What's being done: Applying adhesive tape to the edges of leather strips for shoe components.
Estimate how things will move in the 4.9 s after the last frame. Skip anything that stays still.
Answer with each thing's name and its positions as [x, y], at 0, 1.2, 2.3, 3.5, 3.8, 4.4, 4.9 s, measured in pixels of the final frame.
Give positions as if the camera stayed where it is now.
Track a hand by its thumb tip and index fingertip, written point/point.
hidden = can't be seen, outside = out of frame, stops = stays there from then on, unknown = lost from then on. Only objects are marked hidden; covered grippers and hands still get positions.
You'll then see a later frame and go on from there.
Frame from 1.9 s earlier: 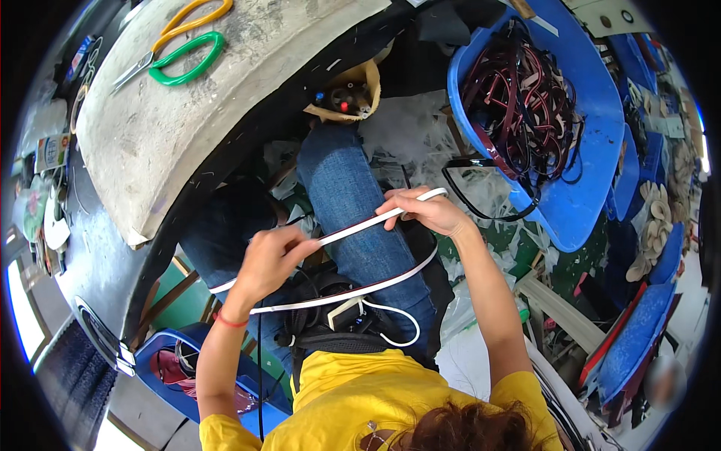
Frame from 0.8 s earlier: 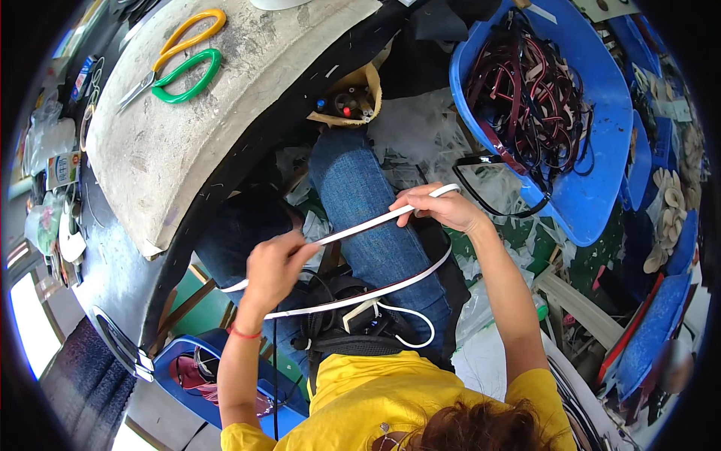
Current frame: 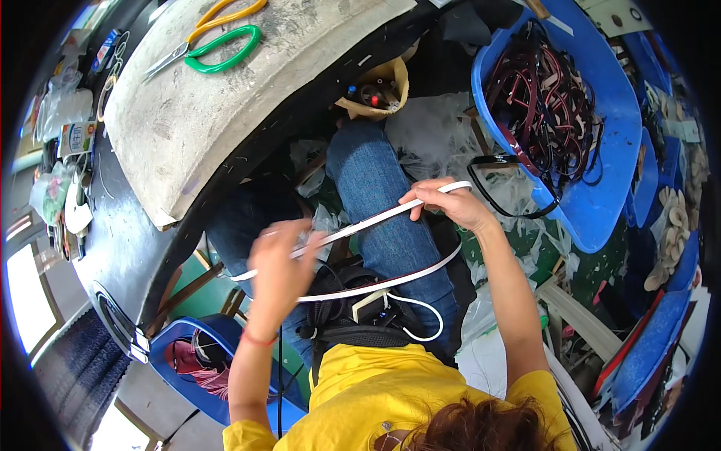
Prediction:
maroon leather strip with white tape: [355, 228] [357, 227] [334, 241] [336, 238] [382, 213] [309, 243] [387, 215]
left hand: [311, 237]/[302, 230] [312, 237]/[305, 229] [226, 264]/[222, 257] [237, 258]/[232, 249] [365, 225]/[355, 229] [198, 286]/[197, 289] [371, 223]/[359, 225]

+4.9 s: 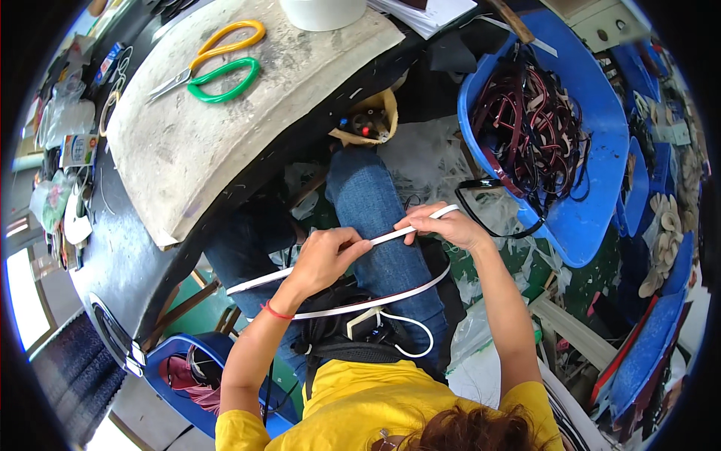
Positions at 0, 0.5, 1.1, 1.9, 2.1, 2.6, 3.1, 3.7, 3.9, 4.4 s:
thin white tape roll: [444, 211] [442, 232] [514, 275] hidden hidden hidden hidden hidden hidden hidden
thin white tape roll: hidden outside outside outside outside [356, 172] [394, 275] [482, 250] [464, 237] [498, 241]
maroon leather strip with white tape: [385, 238] [386, 238] [347, 267] [347, 267] [347, 267] [347, 267] [347, 267] [387, 235] [393, 238] [367, 208]
left hand: [369, 245]/[358, 247] [374, 241]/[366, 245] [392, 200]/[383, 176] outside [287, 27]/[284, 20] [340, 209]/[341, 192] [341, 256]/[348, 231] [365, 247]/[364, 241] [379, 249]/[372, 244] [307, 255]/[313, 252]
right hand: [411, 222]/[400, 229] [410, 221]/[419, 220] [497, 260]/[498, 254] [466, 278]/[470, 273] [482, 236]/[482, 227] [446, 202]/[361, 160] [339, 265]/[341, 236] [445, 232]/[443, 235] [425, 219]/[419, 220] [465, 212]/[458, 210]

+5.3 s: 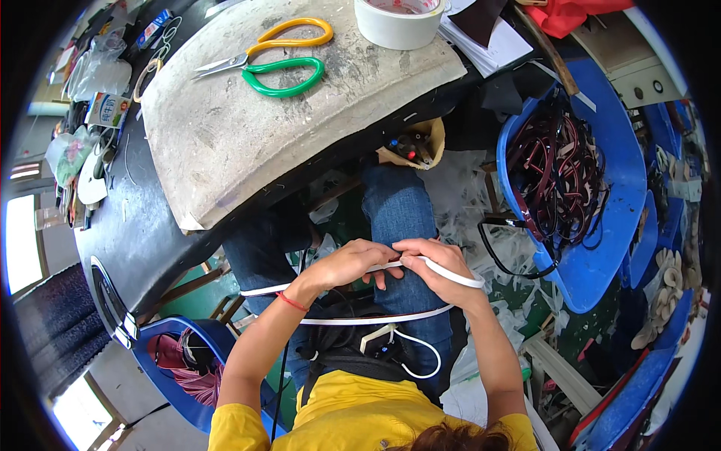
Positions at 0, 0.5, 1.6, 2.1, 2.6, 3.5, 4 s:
thin white tape roll: [453, 274] [480, 254] [473, 238] [474, 235] [474, 234] [468, 260] [467, 256]
maroon leather strip with white tape: [383, 267] [406, 256] [379, 257] [336, 261] [323, 267] [406, 256] [404, 251]
left hand: [381, 254]/[400, 261] [387, 267]/[395, 263] [321, 267]/[317, 272] [214, 279]/[216, 283] [175, 285]/[174, 289] [379, 268]/[377, 260] [374, 264]/[371, 263]
right hand: [408, 259]/[401, 245] [435, 258]/[436, 244] [441, 239]/[428, 244] [443, 240]/[430, 242] [444, 240]/[433, 241] [438, 241]/[443, 240] [439, 240]/[439, 239]

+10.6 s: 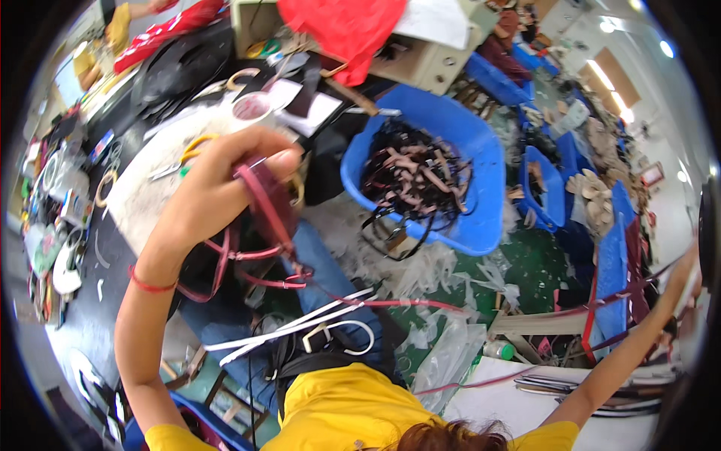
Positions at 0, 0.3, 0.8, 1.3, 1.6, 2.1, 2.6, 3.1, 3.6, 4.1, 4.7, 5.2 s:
thin white tape roll: hidden [547, 284] [477, 265] [549, 301] [469, 290] [383, 245] [368, 261] [350, 273] [360, 256] [360, 247] [358, 245] [354, 243]
long tangled maroon leather strip: [265, 220] [381, 212] [388, 256] [398, 282] [321, 285] [298, 269] [319, 273] [313, 281] [316, 278] [316, 275] [270, 305] [319, 270]
left hand: [297, 159]/[300, 160] [378, 210]/[383, 189] [374, 235]/[384, 198] [299, 297]/[297, 283] [299, 292]/[293, 287] [251, 286]/[254, 287] [306, 281]/[314, 278] [309, 285]/[317, 278] [303, 286]/[307, 283] [299, 284]/[298, 291] [182, 356]/[181, 357] [306, 274]/[301, 277]
right hand: [680, 236]/[683, 229] [528, 256]/[526, 254] [444, 244]/[457, 222] [532, 272]/[535, 270] [445, 273]/[459, 256] [347, 240]/[355, 226] [331, 258]/[322, 250] [315, 280]/[302, 266] [332, 266]/[331, 262] [336, 257]/[331, 268] [337, 256]/[329, 266] [333, 253]/[326, 264]

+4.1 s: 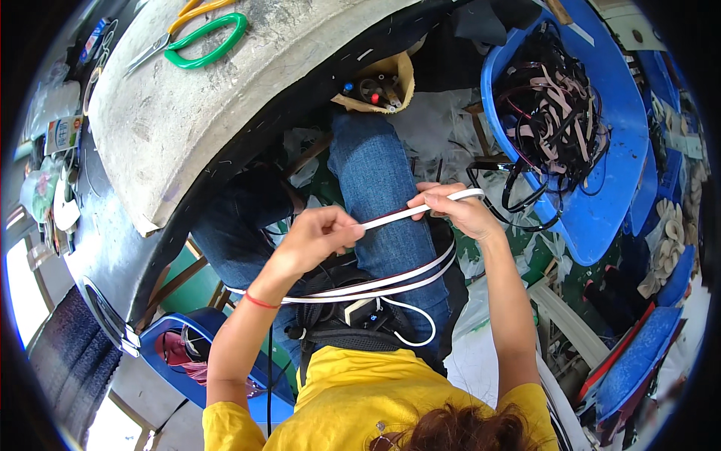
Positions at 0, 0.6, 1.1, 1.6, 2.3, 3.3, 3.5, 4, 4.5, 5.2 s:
long tangled maroon leather strip: [389, 218] [312, 233] [395, 213] [335, 227] [382, 215] [401, 209] [377, 214] [309, 230] [376, 214] [339, 225]
left hand: [361, 231]/[355, 235] [196, 275]/[196, 274] [375, 222]/[365, 218] [242, 253]/[238, 253] [354, 226]/[344, 230] [379, 216]/[364, 217] [332, 229]/[319, 233] [196, 260]/[189, 253] [340, 227]/[330, 229] [254, 246]/[251, 234]

